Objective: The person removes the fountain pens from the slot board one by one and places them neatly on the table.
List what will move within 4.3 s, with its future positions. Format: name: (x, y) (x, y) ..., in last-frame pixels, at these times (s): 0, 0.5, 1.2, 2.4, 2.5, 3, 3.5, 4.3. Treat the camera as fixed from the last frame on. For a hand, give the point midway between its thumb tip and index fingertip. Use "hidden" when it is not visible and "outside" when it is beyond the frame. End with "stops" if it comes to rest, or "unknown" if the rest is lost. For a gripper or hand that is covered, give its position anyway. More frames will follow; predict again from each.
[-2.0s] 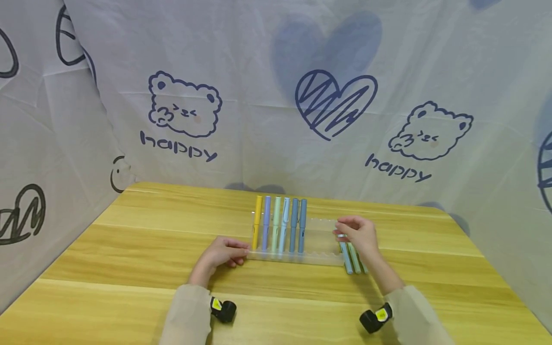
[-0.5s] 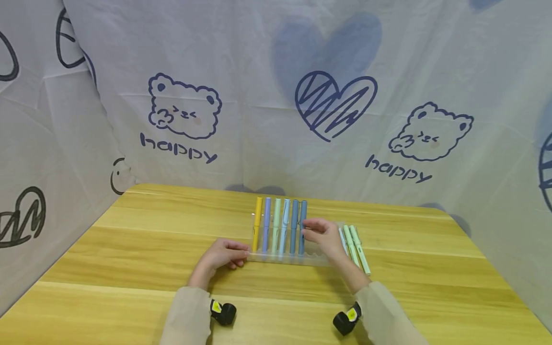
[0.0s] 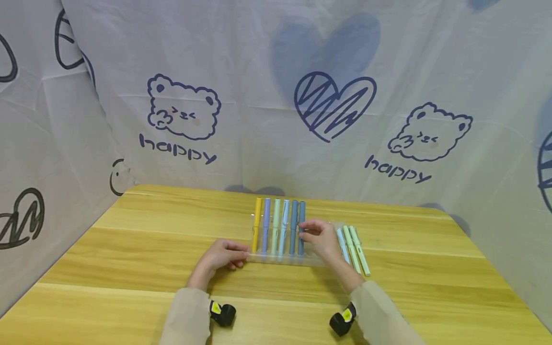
dark blue fountain pen: (302, 228) (304, 226) (309, 226) (352, 236) (358, 237) (375, 243) (373, 246) (368, 250)
right hand: (297, 227) (300, 223) (305, 220) (346, 225) (350, 226) (368, 229) (365, 234) (358, 238)

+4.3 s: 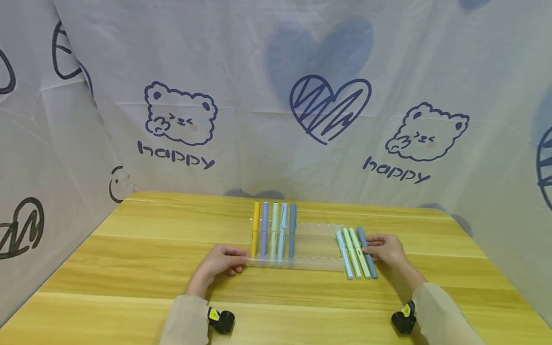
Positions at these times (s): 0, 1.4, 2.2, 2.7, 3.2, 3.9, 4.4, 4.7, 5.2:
right hand: (358, 240) (359, 230) (338, 224) (316, 224) (301, 228) (291, 229) (287, 229) stops

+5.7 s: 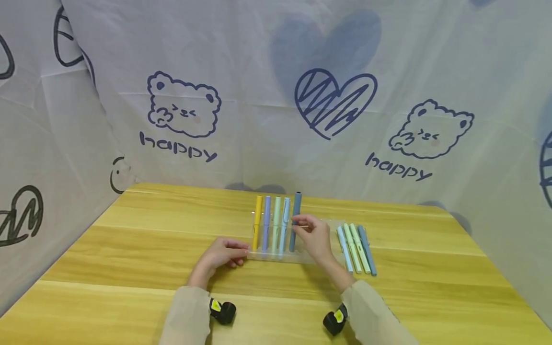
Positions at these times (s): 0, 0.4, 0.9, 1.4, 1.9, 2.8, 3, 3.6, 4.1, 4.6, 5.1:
dark blue fountain pen: (295, 221) (299, 220) (307, 224) (323, 227) (339, 230) (373, 232) (376, 234) (378, 240) (378, 247) stops
right hand: (290, 220) (293, 217) (301, 219) (316, 222) (331, 224) (362, 221) (367, 222) (370, 228) (369, 237) stops

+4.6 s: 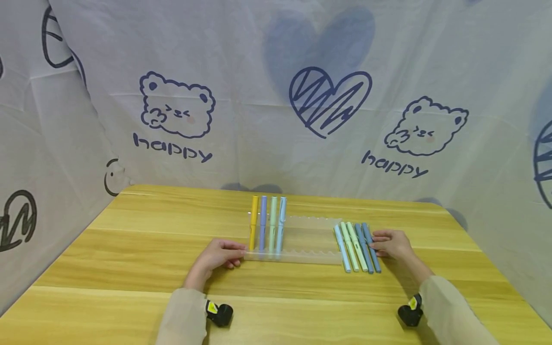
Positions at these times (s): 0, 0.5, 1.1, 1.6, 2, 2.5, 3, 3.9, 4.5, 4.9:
right hand: (365, 236) (366, 235) (367, 228) (353, 223) (335, 220) (316, 219) (298, 220) (280, 221) stops

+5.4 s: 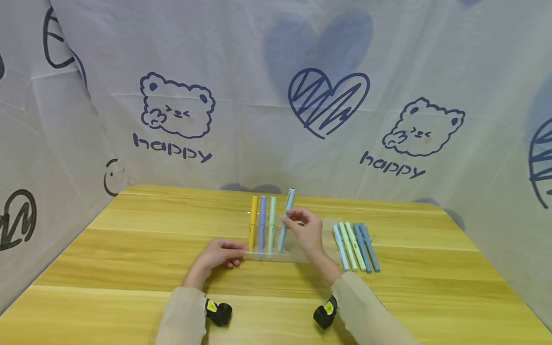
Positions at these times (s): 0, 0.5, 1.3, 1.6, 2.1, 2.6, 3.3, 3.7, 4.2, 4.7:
light blue fountain pen: (286, 219) (296, 222) (311, 231) (322, 232) (343, 232) (363, 233) (379, 236) (378, 241) (377, 244) (376, 246)
right hand: (282, 214) (291, 217) (308, 223) (318, 222) (337, 221) (356, 222) (369, 225) (371, 230) (369, 236) (369, 237)

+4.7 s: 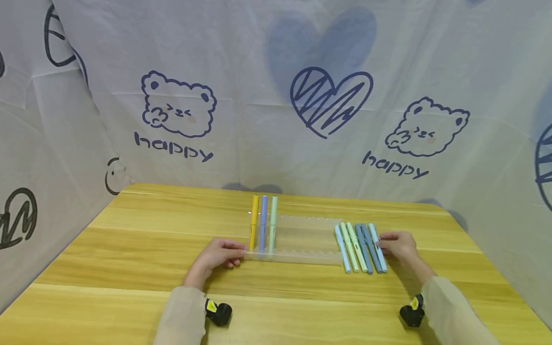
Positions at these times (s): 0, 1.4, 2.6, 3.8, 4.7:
right hand: (371, 238) (367, 221) (318, 223) (277, 225) (270, 230)

